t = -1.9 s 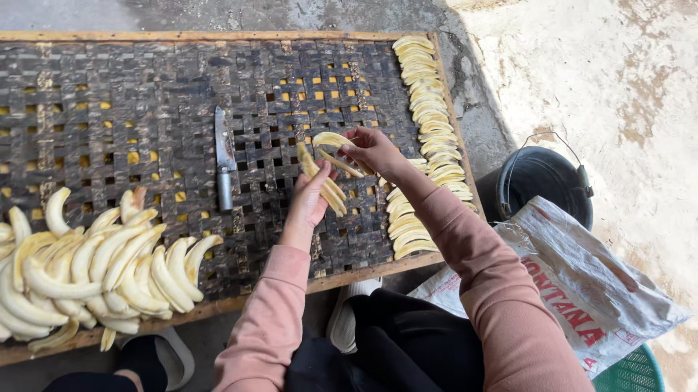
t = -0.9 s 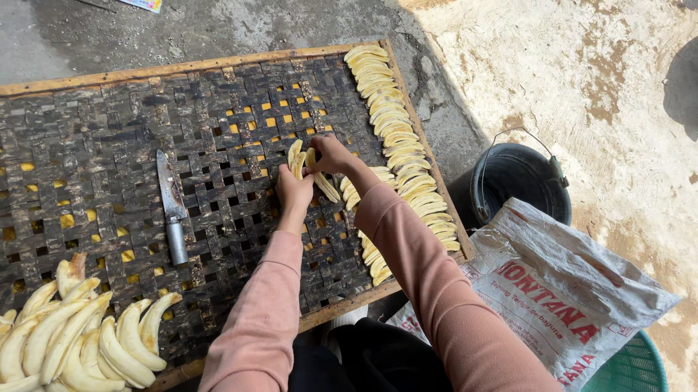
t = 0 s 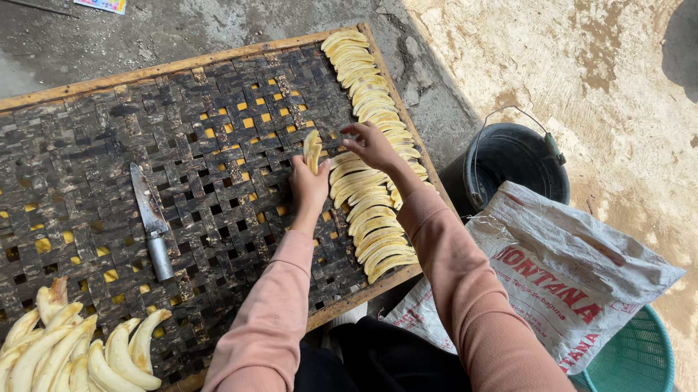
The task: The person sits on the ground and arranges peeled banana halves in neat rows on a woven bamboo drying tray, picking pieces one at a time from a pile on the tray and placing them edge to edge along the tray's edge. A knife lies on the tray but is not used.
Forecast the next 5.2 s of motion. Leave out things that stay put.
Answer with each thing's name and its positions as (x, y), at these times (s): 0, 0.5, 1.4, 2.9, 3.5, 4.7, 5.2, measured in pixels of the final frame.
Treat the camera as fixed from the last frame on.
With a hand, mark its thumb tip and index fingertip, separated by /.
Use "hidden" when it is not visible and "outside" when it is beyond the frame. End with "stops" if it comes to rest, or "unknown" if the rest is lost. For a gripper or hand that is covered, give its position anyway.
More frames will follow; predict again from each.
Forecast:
peeled banana slice: (315, 150) (324, 133) (345, 153) hidden hidden hidden hidden
peeled banana slice: (310, 147) (290, 135) (338, 119) hidden hidden hidden hidden
peeled banana slice: hidden hidden hidden hidden (178, 320) (286, 141) (325, 123)
left hand: (327, 159)/(310, 160) (297, 133)/(297, 132) (331, 133)/(325, 123) (182, 344)/(104, 378) (215, 320)/(138, 319) (265, 193)/(259, 182) (270, 200)/(263, 188)
right hand: (342, 149)/(341, 134) (322, 127)/(323, 121) (337, 119)/(333, 107) (183, 319)/(133, 295) (210, 315)/(184, 304) (300, 146)/(300, 139) (339, 112)/(336, 104)

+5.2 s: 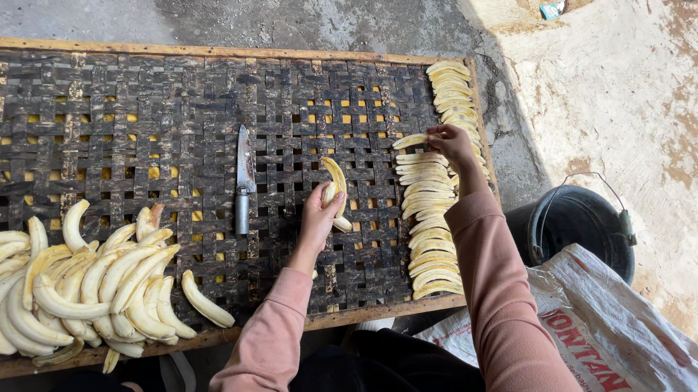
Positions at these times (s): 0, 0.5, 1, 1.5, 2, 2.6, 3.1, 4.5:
peeled banana slice: (336, 173) (358, 172) (399, 125) (404, 136) (404, 136) hidden hidden hidden
split peeled banana: (334, 212) (353, 204) (364, 195) (317, 65) (287, 162) (76, 200) (48, 172) (62, 152)
left hand: (342, 195)/(336, 182) (367, 187)/(358, 175) (354, 180)/(361, 174) (317, 47)/(313, 37) (307, 161)/(302, 161) (73, 187)/(87, 189) (61, 156)/(75, 166) (59, 143)/(75, 143)
right hand: (426, 133)/(424, 126) (367, 167)/(357, 167) (396, 122)/(393, 118) (415, 120)/(409, 106) (310, 188)/(301, 169) (97, 201)/(90, 199) (37, 164)/(40, 165) (77, 159)/(68, 144)

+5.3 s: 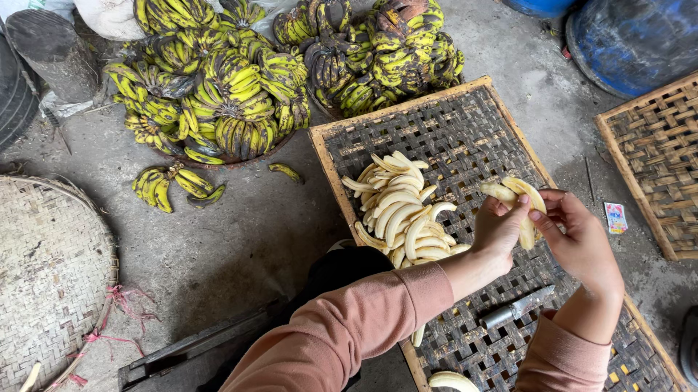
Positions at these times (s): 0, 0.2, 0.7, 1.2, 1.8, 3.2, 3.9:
split peeled banana: (519, 201) (518, 202) (520, 202) (576, 248) outside outside outside
peeled banana slice: (499, 194) (498, 195) (501, 195) (507, 248) (529, 347) outside outside
left hand: (526, 197)/(522, 200) (527, 198)/(522, 203) (526, 198)/(523, 200) (525, 251)/(504, 240) (512, 340)/(513, 335) outside outside
right hand: (533, 216)/(536, 196) (533, 216)/(535, 196) (534, 214)/(534, 195) (581, 257)/(576, 244) outside outside outside

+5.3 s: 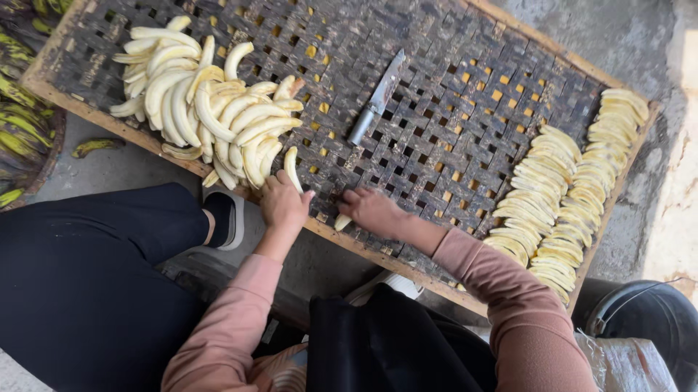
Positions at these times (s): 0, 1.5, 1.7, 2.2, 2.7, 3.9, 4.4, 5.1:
curved peeled banana: (346, 218) (533, 107) (553, 109) (554, 137) (553, 140) hidden hidden hidden
curved peeled banana: (291, 169) (519, 110) (529, 119) (535, 101) (546, 67) hidden hidden hidden
left hand: (311, 194)/(282, 178) (546, 104)/(540, 97) (556, 114)/(547, 113) (557, 84)/(552, 86) (559, 71)/(558, 57) (241, 130)/(239, 110) (246, 153)/(232, 137) (274, 111)/(266, 82)
right hand: (360, 221)/(341, 204) (583, 131)/(591, 122) (559, 122)/(566, 111) (568, 128)/(571, 120) (567, 118)/(565, 112) (557, 105)/(557, 83) (276, 164)/(290, 156) (267, 159)/(309, 139)

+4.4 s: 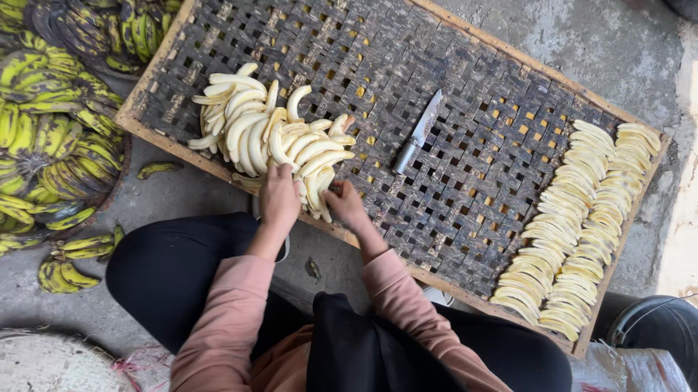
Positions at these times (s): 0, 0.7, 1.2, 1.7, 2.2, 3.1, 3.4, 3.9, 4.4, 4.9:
bunch of banana slices: hidden (331, 173) (411, 178) (492, 151) (503, 143) (501, 138) (507, 140) (506, 140) (508, 130) (502, 124)
peeled banana slice: hidden hidden hidden (535, 128) (582, 134) (588, 125) (583, 127) (581, 129) (607, 122) hidden
peeled banana slice: hidden hidden hidden hidden hidden hidden hidden hidden (563, 116) (594, 124)
left hand: (301, 180)/(289, 165) (334, 147)/(328, 123) (407, 157)/(424, 161) (509, 138)/(507, 135) (515, 139)/(519, 134) (509, 115)/(512, 124) (516, 118)/(520, 126) (517, 119)/(519, 126) (525, 126)/(524, 124) (513, 118)/(512, 116)
right hand: (323, 188)/(333, 179) (317, 184)/(353, 166) (411, 180)/(414, 176) (537, 135)/(538, 126) (591, 136)/(590, 127) (600, 130)/(601, 120) (602, 140)/(596, 130) (583, 132)/(585, 119) (526, 129)/(543, 106) (588, 125)/(584, 116)

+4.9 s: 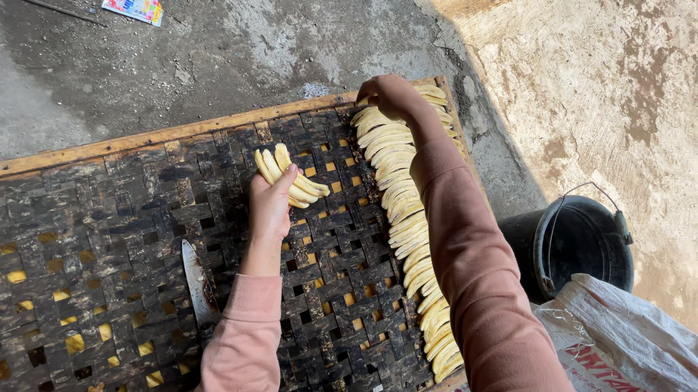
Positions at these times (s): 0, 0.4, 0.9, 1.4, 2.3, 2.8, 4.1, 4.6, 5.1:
bunch of banana slices: (289, 179) (288, 180) (282, 109) (296, 114) (281, 123) (255, 143) (327, 135) (319, 135) (319, 135)
peeled banana slice: (285, 159) (290, 159) (300, 140) (319, 113) stops
peeled banana slice: hidden hidden hidden hidden (289, 131) (299, 135) (319, 123) stops
left hand: (293, 167)/(291, 161) (294, 170)/(289, 157) (299, 117)/(285, 114) (297, 129)/(284, 113) (279, 118)/(287, 115) (241, 127)/(249, 127) (315, 153)/(306, 134) (292, 137)/(270, 121) outside
right hand: (366, 102)/(356, 96) (378, 94)/(378, 89) (312, 117)/(306, 113) (335, 120)/(346, 115) (299, 148)/(289, 117) (310, 126)/(309, 121) (349, 130)/(357, 127) (340, 149)/(349, 143) (227, 327)/(231, 296)

